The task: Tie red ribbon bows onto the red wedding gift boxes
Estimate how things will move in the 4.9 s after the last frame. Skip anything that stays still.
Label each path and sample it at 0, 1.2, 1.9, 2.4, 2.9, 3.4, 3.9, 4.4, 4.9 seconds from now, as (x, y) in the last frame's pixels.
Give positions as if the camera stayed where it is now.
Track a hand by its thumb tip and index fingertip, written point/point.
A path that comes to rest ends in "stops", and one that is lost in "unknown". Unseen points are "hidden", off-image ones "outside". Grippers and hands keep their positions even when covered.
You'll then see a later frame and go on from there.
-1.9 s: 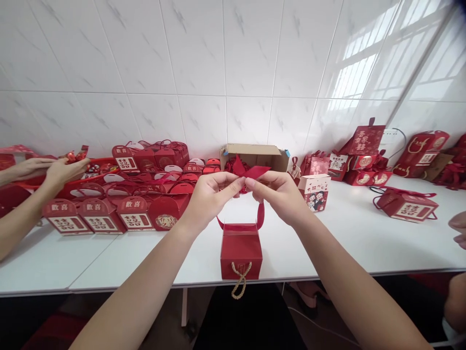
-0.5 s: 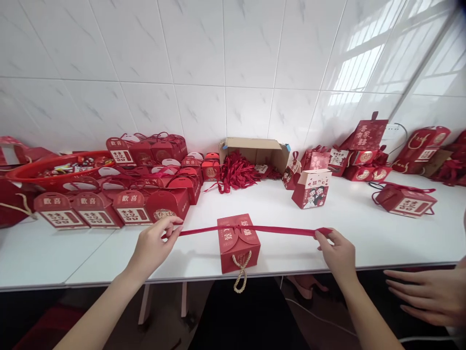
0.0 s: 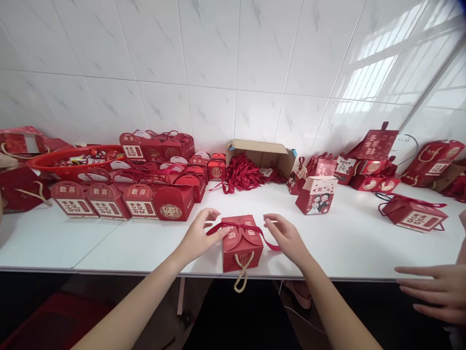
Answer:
red satin ribbon: (240, 227) (240, 230) (241, 229) (242, 229) (256, 212) (249, 217) (246, 224) (238, 223) (239, 220)
left hand: (226, 227)/(220, 218) (240, 236)/(234, 224) (237, 233)/(224, 225) (228, 228)/(220, 215) (247, 216)/(247, 204) (243, 216)/(242, 198) (229, 218)/(223, 219) (222, 225)/(218, 231) (239, 209)/(244, 219)
right hand: (268, 222)/(265, 221) (249, 234)/(265, 242) (259, 235)/(274, 242) (270, 223)/(273, 238) (268, 216)/(261, 220) (248, 222)/(243, 221) (246, 219)/(244, 226) (243, 218)/(242, 227) (240, 226)/(233, 227)

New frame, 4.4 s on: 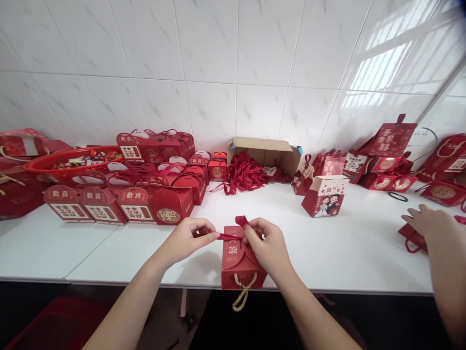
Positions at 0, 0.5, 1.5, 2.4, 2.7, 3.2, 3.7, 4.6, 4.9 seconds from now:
red gift box with gold characters and rope handles: (242, 261) (241, 262) (244, 264) (243, 261) (241, 264) (245, 272) stops
red satin ribbon: (240, 230) (240, 228) (240, 230) (243, 221) (247, 224) (251, 246) (252, 248) (250, 255) (250, 254)
left hand: (221, 233)/(217, 239) (240, 216)/(245, 227) (242, 234)/(238, 235) (240, 228)/(237, 226) (239, 241)/(243, 236) (243, 247)/(249, 251) (241, 243)/(250, 250) (241, 237)/(245, 251) (248, 241)/(241, 245)
right hand: (244, 226)/(244, 235) (241, 235)/(234, 236) (246, 230)/(244, 228) (245, 235)/(243, 243) (244, 236)/(241, 239) (269, 247)/(261, 239) (254, 234)/(247, 226) (272, 253)/(245, 255) (270, 257)/(244, 254)

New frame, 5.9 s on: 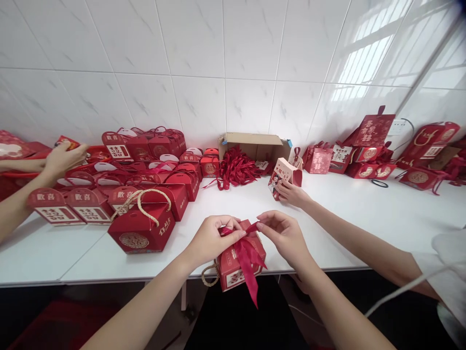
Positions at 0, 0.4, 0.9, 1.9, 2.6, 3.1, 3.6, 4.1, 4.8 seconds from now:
red gift box with gold characters and rope handles: (240, 259) (238, 257) (238, 258) (238, 258) (239, 258) (230, 249) (230, 248) (231, 245) (238, 243)
red satin ribbon: (242, 239) (239, 238) (240, 238) (239, 239) (242, 240) (232, 237) (232, 237) (232, 237) (241, 232)
small red and cream box with cartoon couple: (285, 180) (285, 180) (285, 180) (285, 180) (285, 180) (283, 168) (286, 170) (326, 190) (319, 194)
left hand: (244, 232)/(241, 239) (243, 239)/(236, 237) (241, 231)/(234, 235) (242, 233)/(223, 237) (243, 236)/(225, 242) (202, 234)/(199, 217) (202, 237)/(198, 224) (206, 239)/(207, 230) (209, 258)/(223, 253)
right hand: (257, 225)/(259, 222) (261, 227)/(259, 220) (259, 229)/(251, 221) (249, 229)/(257, 244) (256, 223)/(251, 229) (277, 186)/(278, 179) (276, 190)/(280, 181) (309, 211)/(315, 200) (247, 263)/(255, 220)

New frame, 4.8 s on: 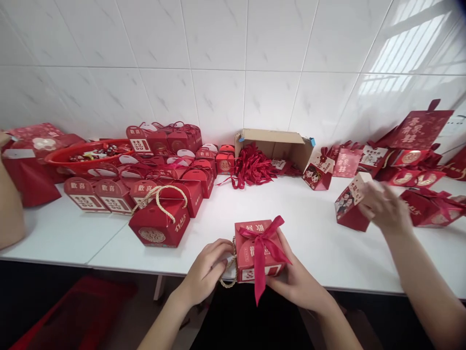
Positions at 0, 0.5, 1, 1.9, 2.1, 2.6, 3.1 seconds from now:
red gift box with gold characters and rope handles: (259, 252) (288, 239) (358, 199) stops
red satin ribbon: (260, 238) (290, 228) (359, 184) stops
red gift box with plain top and rope handles: (159, 222) (159, 222) (163, 224) (243, 239) stops
left hand: (223, 259)/(238, 256) (178, 241)/(132, 229) (180, 238)/(135, 218) (249, 264)/(228, 232) (245, 260)/(225, 229) (239, 264)/(217, 225) (240, 265)/(218, 225)
right hand: (265, 271)/(274, 225) (289, 254)/(297, 226) (299, 240)/(309, 229) (270, 256)/(265, 254) (309, 275)/(293, 292) (246, 198)/(238, 187) (242, 198)/(237, 195)

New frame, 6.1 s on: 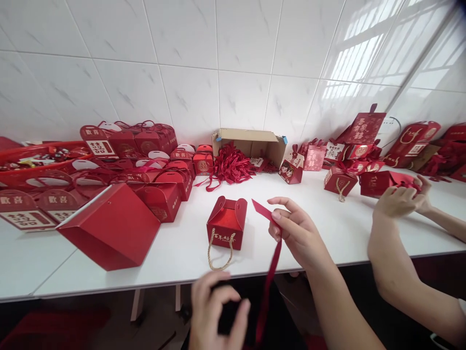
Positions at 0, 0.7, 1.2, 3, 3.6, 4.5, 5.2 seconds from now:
red gift box with plain top and rope handles: (226, 224) (231, 225) (233, 239) (231, 244) (232, 251) (241, 245) (241, 245)
red satin ribbon: (277, 238) (266, 235) (260, 241) hidden (243, 244) (226, 227) (240, 224)
left hand: (240, 298)/(239, 299) (229, 206)/(222, 199) (232, 219)/(224, 203) (214, 225)/(216, 222) (210, 234)/(206, 227) (186, 235)/(182, 238) (213, 216)/(198, 237)
right hand: (275, 211)/(269, 205) (258, 209)/(260, 205) (253, 219)/(256, 216) unknown

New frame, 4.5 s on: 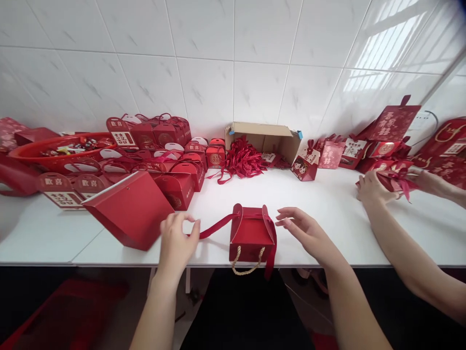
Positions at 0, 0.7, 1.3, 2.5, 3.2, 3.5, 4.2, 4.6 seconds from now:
red satin ribbon: (237, 218) (251, 215) (249, 224) (247, 217) (250, 216) (250, 214) (262, 153) (250, 170)
left hand: (198, 222)/(195, 225) (226, 205)/(210, 224) (227, 218)/(217, 233) (184, 212)/(184, 210) (179, 171)/(177, 171) (224, 144)/(222, 145) (264, 153)/(261, 165) (244, 162)/(256, 171)
right hand: (283, 220)/(277, 215) (290, 215)/(286, 211) (286, 227)/(279, 224) (311, 213)/(309, 212) (312, 172)/(306, 165) (285, 140)/(276, 136) (271, 147)/(256, 153) (268, 169)/(249, 176)

